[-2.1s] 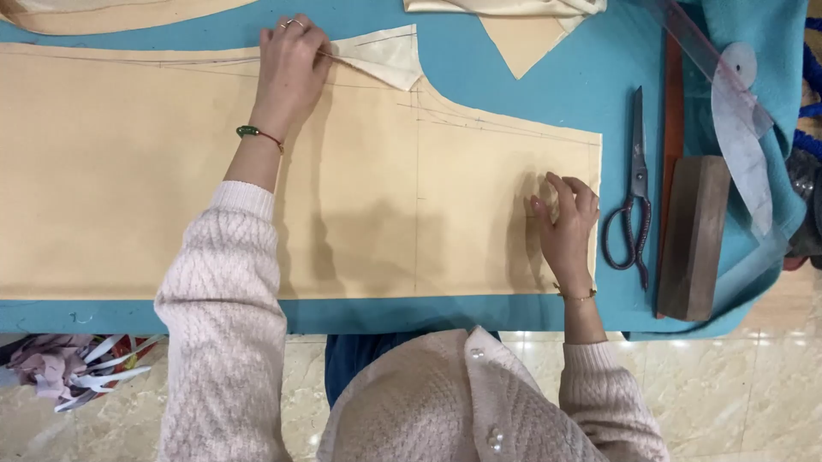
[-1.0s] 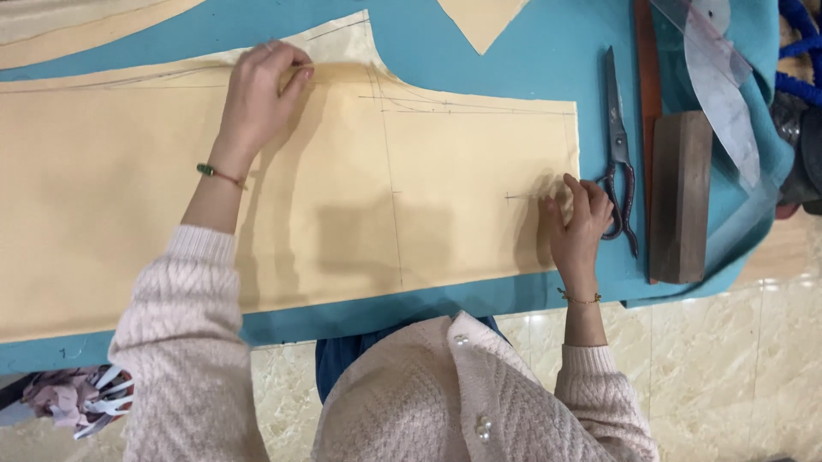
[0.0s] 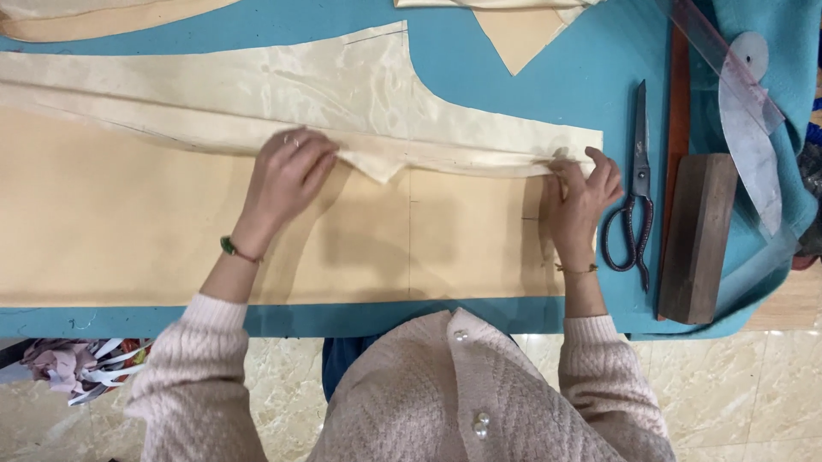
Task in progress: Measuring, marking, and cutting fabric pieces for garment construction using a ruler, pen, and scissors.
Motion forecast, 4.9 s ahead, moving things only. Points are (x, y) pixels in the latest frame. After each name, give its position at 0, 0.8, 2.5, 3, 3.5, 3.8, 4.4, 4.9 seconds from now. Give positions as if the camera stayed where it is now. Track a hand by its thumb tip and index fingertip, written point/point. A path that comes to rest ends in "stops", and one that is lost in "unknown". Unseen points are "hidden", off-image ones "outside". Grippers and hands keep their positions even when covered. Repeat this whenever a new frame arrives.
pale yellow trouser fabric panel: (276, 186) (295, 200) (261, 179) stops
clear straight ruler with red markings: (719, 54) (719, 54) (266, 189) (277, 201) (290, 214) (454, 267) stops
left hand: (336, 153)/(335, 151) (354, 55)/(359, 43) (109, 286)/(77, 272) outside outside (170, 353)/(167, 334) (474, 330)/(483, 322) (533, 310)/(542, 309)
right hand: (549, 178)/(555, 170) (634, 126)/(656, 105) (406, 230)/(414, 204) unknown

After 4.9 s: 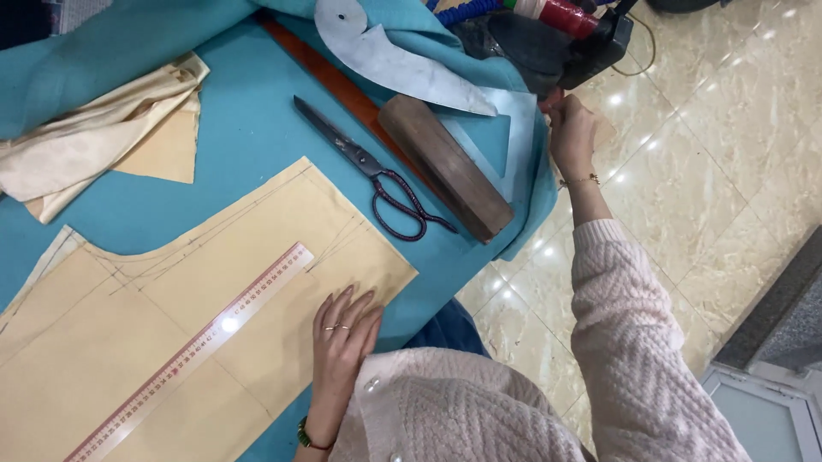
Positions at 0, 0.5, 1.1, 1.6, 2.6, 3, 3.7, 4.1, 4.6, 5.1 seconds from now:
clear straight ruler with red markings: (173, 372) (173, 372) (173, 372) (153, 285) (80, 203) (72, 191) (85, 176) (85, 176) (92, 173) (96, 168)
blue pen: hidden hidden (628, 208) (546, 191) (356, 153) (360, 152) (366, 151) stops
left hand: (382, 313)/(383, 310) (387, 297)/(389, 295) (383, 286)/(386, 281) (279, 276)/(234, 253) (255, 229)/(219, 203) (267, 227)/(218, 199) stops
right hand: (560, 109)/(555, 111) (588, 162)/(582, 161) (601, 168)/(595, 173) (368, 229)/(363, 212) (364, 181)/(344, 154) (361, 172)/(344, 149) (368, 165)/(354, 144) stops

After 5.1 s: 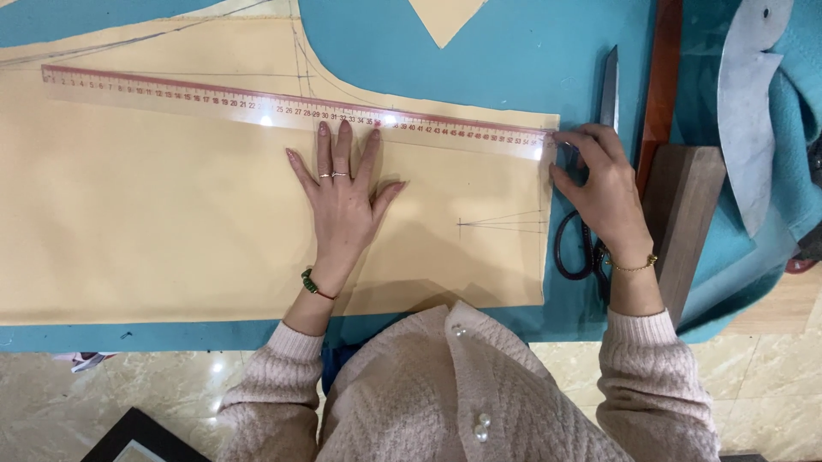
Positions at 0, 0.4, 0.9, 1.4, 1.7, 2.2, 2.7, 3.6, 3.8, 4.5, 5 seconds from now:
clear straight ruler with red markings: (312, 113) (302, 113) (300, 115) (298, 115) (297, 113) (299, 111) (306, 108) (269, 114) (268, 120) (283, 119) (287, 118)
blue pen: (569, 145) (535, 126) (499, 106) (525, 117) (526, 118) (548, 121) (580, 119) (533, 87) (497, 82) (508, 96) (479, 97)
left hand: (406, 180)/(378, 130) (425, 167)/(405, 132) (417, 130)/(406, 129) (417, 131)/(411, 103) (419, 130)/(410, 105) (419, 132)/(413, 113) (414, 130)/(410, 114) (411, 124)/(408, 116) (402, 123)/(403, 124) (419, 133)/(414, 133) (413, 128)/(411, 130)
right hand: (556, 165)/(555, 132) (522, 152)/(520, 123) (448, 115)/(454, 106) (446, 124)/(447, 109) (451, 127)/(448, 108) (468, 126)/(472, 106) (557, 124)/(568, 112) (501, 116)/(484, 81) (485, 66)/(449, 86) (491, 81)/(463, 92) (476, 99)/(464, 89)

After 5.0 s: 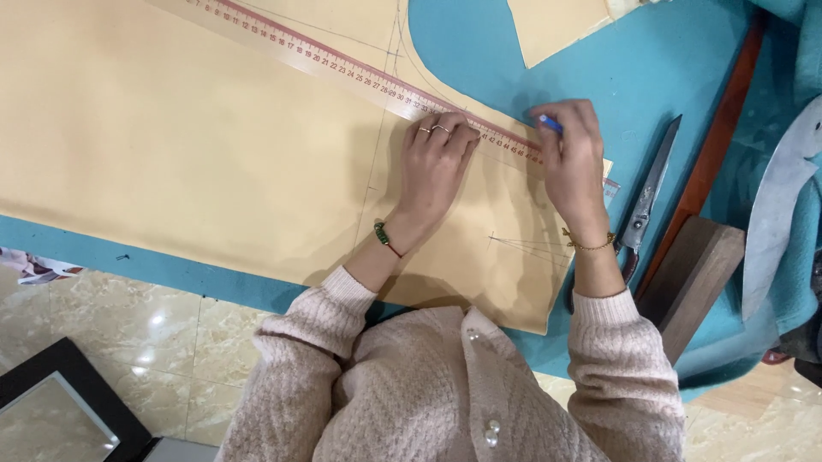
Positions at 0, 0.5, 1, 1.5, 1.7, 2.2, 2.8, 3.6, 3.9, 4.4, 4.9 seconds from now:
pale yellow trouser fabric panel: (276, 141) (276, 141) (273, 142) (281, 133) (281, 133) (281, 133) (274, 125) (274, 129) (276, 131) (278, 129) (271, 125)
blue pen: (550, 123) (535, 116) (540, 129) (599, 102) (609, 197) (597, 219) (597, 217) (595, 217) (599, 214) (600, 216) (508, 71)
left hand: (474, 134)/(472, 135) (476, 132)/(471, 126) (467, 125)/(476, 123) (477, 132)/(461, 121) (478, 136)/(456, 122) (475, 138)/(460, 121) (468, 125)/(472, 97) (484, 150)/(479, 125) (477, 152)/(489, 119) (479, 165)/(495, 133) (486, 157)/(494, 126)
right hand: (546, 124)/(538, 112) (515, 131)/(527, 123) (535, 124)/(521, 130) (604, 103)/(573, 96) (600, 200)/(592, 193) (580, 216)/(576, 218) (582, 217)/(578, 219) (574, 215)/(574, 217) (576, 210)/(576, 212) (593, 220)/(586, 206) (505, 55)/(510, 74)

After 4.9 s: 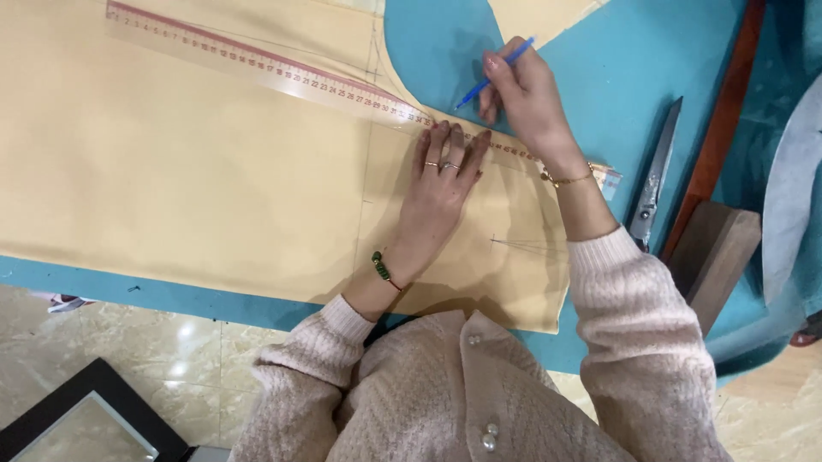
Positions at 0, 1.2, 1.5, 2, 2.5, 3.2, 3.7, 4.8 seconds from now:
pale yellow trouser fabric panel: (263, 148) (269, 150) (271, 151) (271, 151) (275, 156) (288, 156) (291, 157) (295, 158)
blue pen: (495, 73) (505, 77) (512, 78) (566, 100) (634, 139) (588, 216) (590, 214) (636, 129)
left hand: (479, 163)/(484, 132) (465, 162)/(489, 136) (466, 163)/(489, 137) (459, 164)/(488, 137) (458, 164)/(488, 138) (553, 165)/(558, 143) (556, 191)/(564, 163) (563, 194)/(573, 165)
right hand: (490, 57)/(497, 75) (499, 55)/(506, 77) (503, 59)/(511, 81) (558, 82)/(562, 103) (627, 140)/(614, 143) (594, 217)/(587, 187) (589, 209)/(581, 184) (620, 113)/(616, 137)

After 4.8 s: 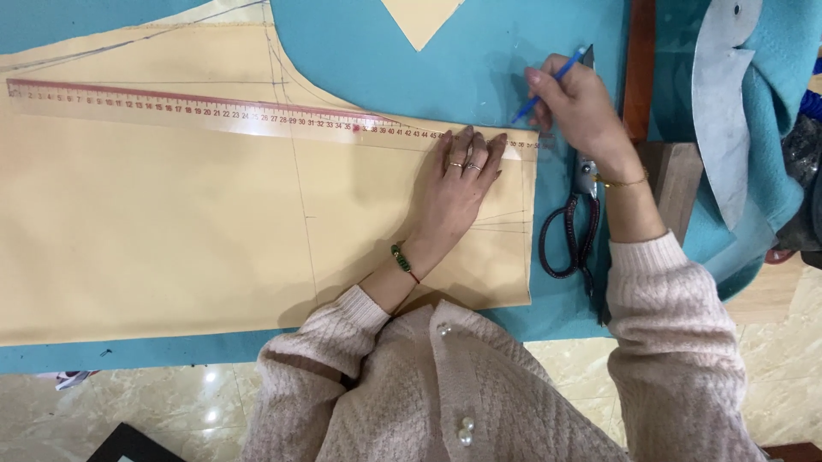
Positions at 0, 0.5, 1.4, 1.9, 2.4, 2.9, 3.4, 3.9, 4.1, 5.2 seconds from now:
pale yellow trouser fabric panel: (216, 190) (210, 195) (163, 247) (163, 247) (163, 247) (161, 256) (160, 246) (163, 228) (166, 218) (163, 219)
clear straight ruler with red markings: (283, 121) (282, 120) (281, 151) (395, 238) (426, 271) (424, 271) (425, 261) (429, 270) stops
blue pen: (550, 85) (613, 126) (460, 380) (447, 377) (486, 341) (530, 301) (526, 294) (413, 319) (480, 322) (498, 254)
left hand: (500, 165)/(499, 135) (487, 164)/(495, 137) (329, 151)/(307, 150) (432, 325)/(428, 296) (432, 274)/(431, 225) (427, 271)/(427, 225) (424, 247)/(432, 216) (438, 210)/(439, 226) (441, 214)/(430, 227) (428, 220)/(424, 232)
right hand: (531, 73)/(534, 97) (605, 109)/(592, 128) (452, 367)/(442, 345) (435, 353)/(436, 350) (457, 349)/(459, 346) (513, 285)/(538, 283) (509, 278)/(512, 283) (395, 301)/(396, 301) (489, 315)/(466, 300) (511, 239)/(499, 254)

